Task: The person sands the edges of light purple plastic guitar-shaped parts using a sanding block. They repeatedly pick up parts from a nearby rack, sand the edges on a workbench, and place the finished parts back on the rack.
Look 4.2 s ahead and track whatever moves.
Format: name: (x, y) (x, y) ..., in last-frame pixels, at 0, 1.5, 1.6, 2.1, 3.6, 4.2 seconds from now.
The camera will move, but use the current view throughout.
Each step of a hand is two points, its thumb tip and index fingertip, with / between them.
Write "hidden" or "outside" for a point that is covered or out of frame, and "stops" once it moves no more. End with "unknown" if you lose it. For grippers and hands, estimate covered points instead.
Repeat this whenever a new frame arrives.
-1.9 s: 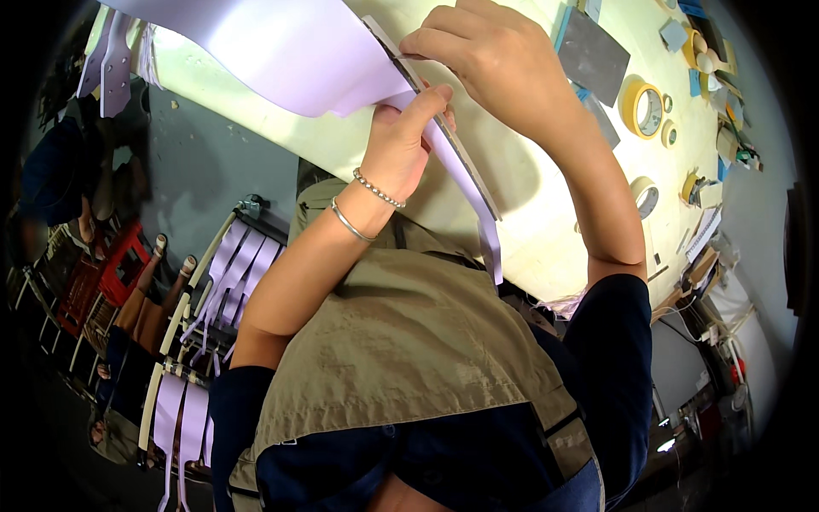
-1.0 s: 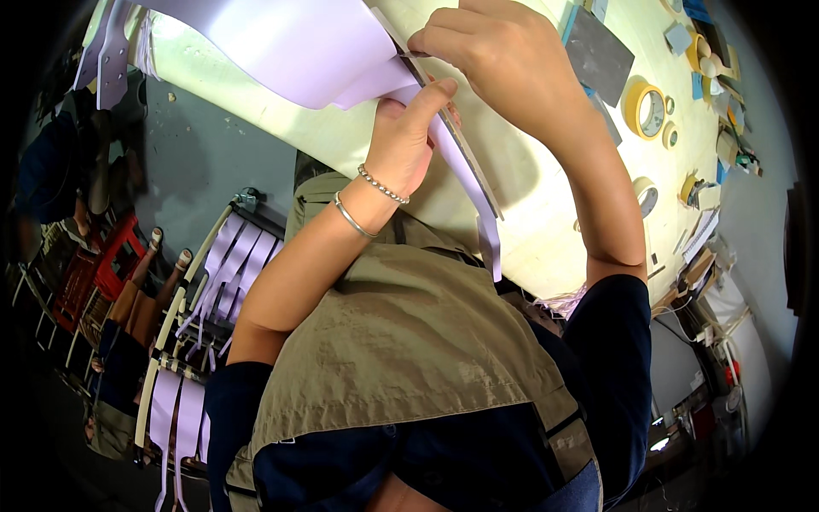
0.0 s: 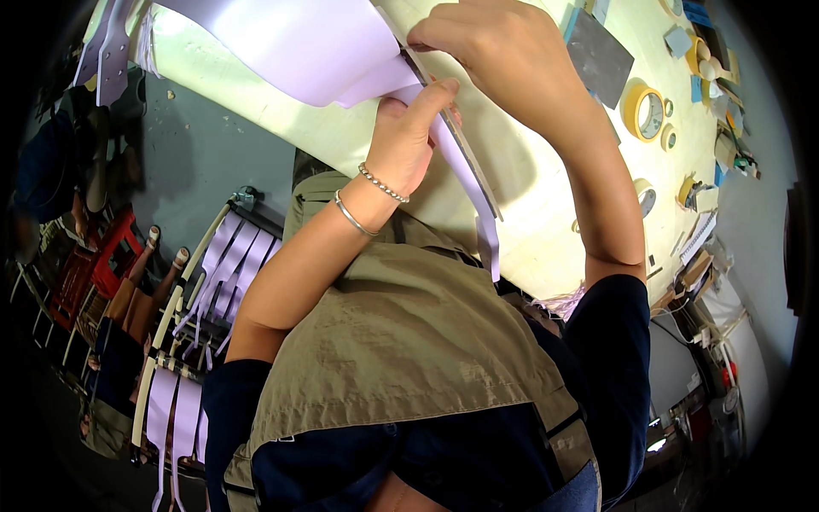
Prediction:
light purple ukulele: (314, 46) (294, 36) (300, 36) (315, 41) (348, 56) (348, 57)
yellow-handled scraper blade: (417, 47) (545, 89) (558, 132) (556, 55) (512, 157) (520, 178)
left hand: (449, 86)/(441, 91) (399, 66)/(404, 57) (417, 85)/(407, 68) (434, 125)/(424, 87) (467, 173)/(458, 140) (479, 206)/(468, 169)
right hand: (450, 56)/(460, 57) (533, 99)/(533, 73) (561, 100)/(549, 75) (546, 69)/(523, 66) (482, 158)/(473, 141) (493, 179)/(484, 166)

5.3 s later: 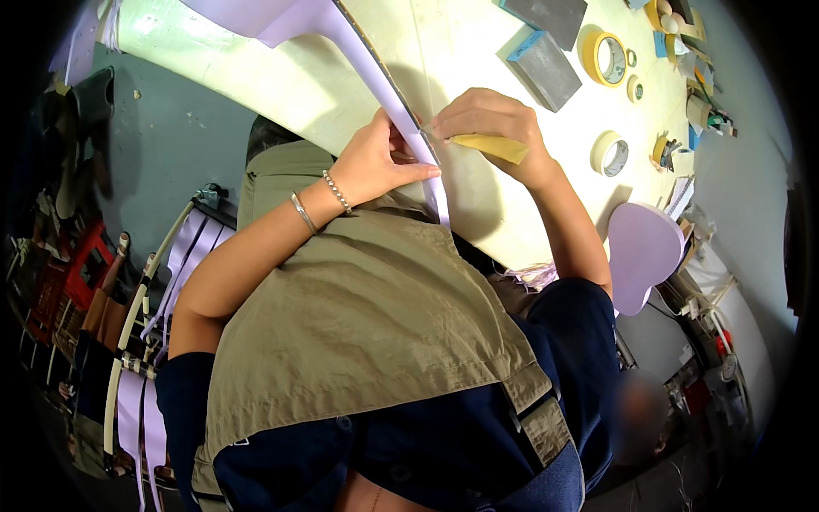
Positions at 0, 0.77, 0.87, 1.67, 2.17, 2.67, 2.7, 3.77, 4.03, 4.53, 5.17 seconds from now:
light purple ukulele: (269, 15) (250, 12) (250, 11) outside (422, 184) (250, 427) (244, 434) (211, 436) stops
light purple ukulele: hidden hidden hidden hidden (292, 452) (292, 452) (292, 452) (292, 452) (292, 452) (295, 445) (286, 471)
yellow-handled scraper blade: (480, 143) (479, 173) (485, 182) (499, 91) stops
left hand: (431, 172)/(416, 126) (425, 173)/(409, 124) (424, 173)/(410, 126) (368, 44)/(380, 23) (334, 421)/(355, 397) (257, 379)/(266, 367) (261, 374)/(271, 363) (290, 345)/(291, 334) (298, 338)/(299, 325) (302, 317)/(305, 307) (301, 411)/(331, 404)
right hand: (456, 149)/(446, 135) (462, 174)/(449, 162) (467, 179)/(457, 168) (326, 216)/(345, 176) (288, 435)/(311, 431) outside/(257, 510) outside (217, 497)/outside (252, 504)/outside (313, 501)/(295, 505) outside

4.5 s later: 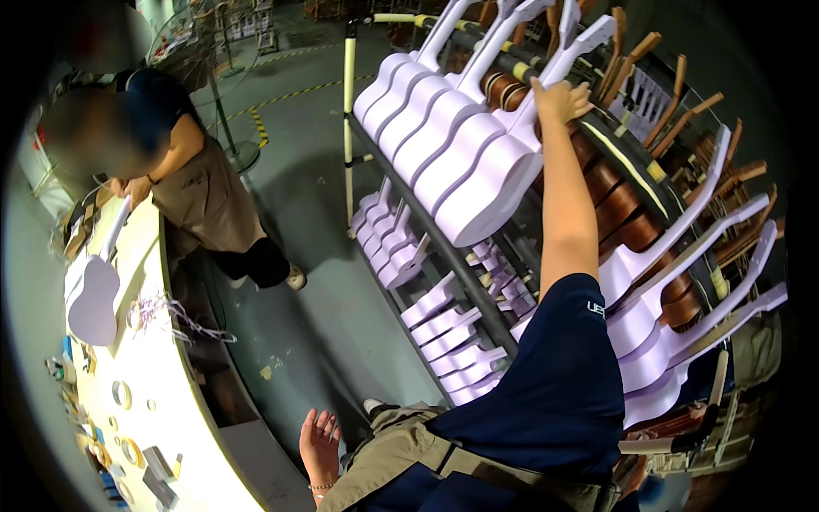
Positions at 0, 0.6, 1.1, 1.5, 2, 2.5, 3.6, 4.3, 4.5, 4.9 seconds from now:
light purple ukulele: (493, 183) (422, 313) (259, 479) outside outside outside outside outside outside outside
left hand: (307, 421)/(314, 410) (305, 414)/(282, 389) outside unknown
right hand: (533, 79)/(568, 84) (441, 88)/(429, 78) outside/(135, 483) (201, 470)/(218, 486) (189, 473)/(214, 491) (182, 505)/outside (192, 497)/(219, 507) outside outside outside

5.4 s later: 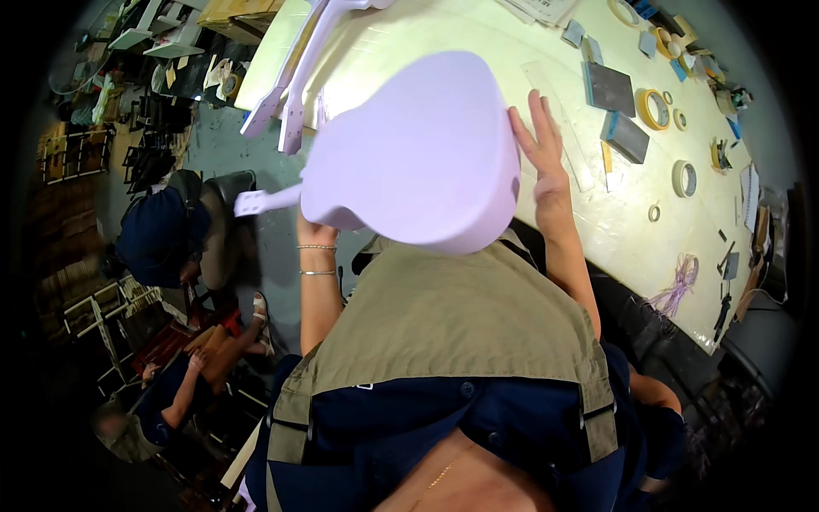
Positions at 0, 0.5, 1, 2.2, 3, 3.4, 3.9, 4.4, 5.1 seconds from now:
light purple ukulele: (397, 156) (391, 168) (472, 131) (402, 120) (450, 166) (476, 160) (484, 145) (360, 155) (456, 130)
left hand: (308, 181)/(322, 170) (257, 148)/(252, 139) (410, 103)/(381, 38) (270, 133)/(283, 118) (310, 166)/(324, 121) (354, 143)/(343, 79) (294, 141)/(288, 64) (365, 42)/(344, 21) outside
right hand: (523, 191)/(513, 114) (489, 186)/(531, 116) (481, 183)/(541, 102) (565, 164)/(521, 141) (545, 168)/(539, 145) (576, 167)/(557, 147) (581, 165)/(552, 145) (570, 156)/(515, 148) (513, 132)/(535, 61)

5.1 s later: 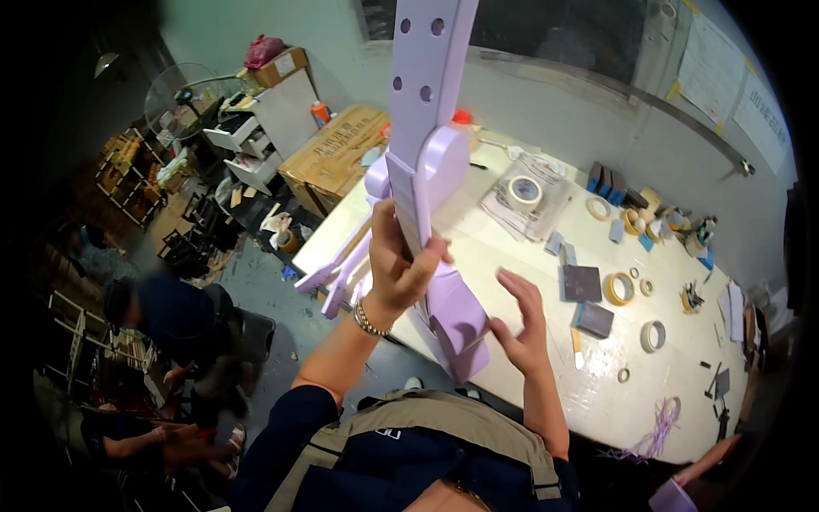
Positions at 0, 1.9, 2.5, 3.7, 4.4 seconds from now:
light purple ukulele: (448, 314) (466, 312) (504, 289) (470, 298) (469, 294)
thin purple masking tape strip: hidden hidden (397, 325) (452, 287) (432, 285)
left hand: (437, 242)/(415, 204) (422, 222)/(416, 229) (327, 350)/(332, 350) (469, 286)/(464, 281) (421, 283)/(429, 283)
right hand: (488, 321)/(504, 276) (527, 214)/(505, 189) (522, 197)/(532, 171) (477, 200)/(489, 195) (480, 208)/(484, 198)

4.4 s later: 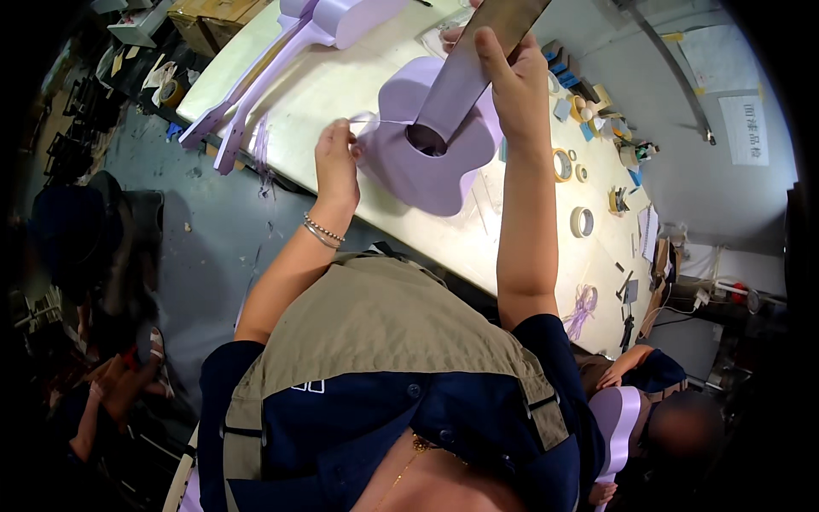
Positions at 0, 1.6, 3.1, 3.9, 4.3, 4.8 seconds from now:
light purple ukulele: (433, 134) (482, 201) (460, 252) (469, 234) stops
yellow-handled scraper blade: hidden hidden (502, 213) (480, 151) (489, 166) (495, 177)
thin purple masking tape strip: (369, 119) (255, 211) (304, 186) (304, 186) hidden hidden
left hand: (343, 118)/(352, 119) (269, 182)/(266, 182) (453, 187)/(439, 171) (438, 161)/(452, 175) (437, 163)/(441, 167) (437, 164)/(439, 168)
right hand: (481, 26)/(472, 19) (476, 112)/(500, 64) (499, 223)/(511, 226) (462, 156)/(462, 151) (471, 166)/(469, 161) (479, 183)/(475, 174)

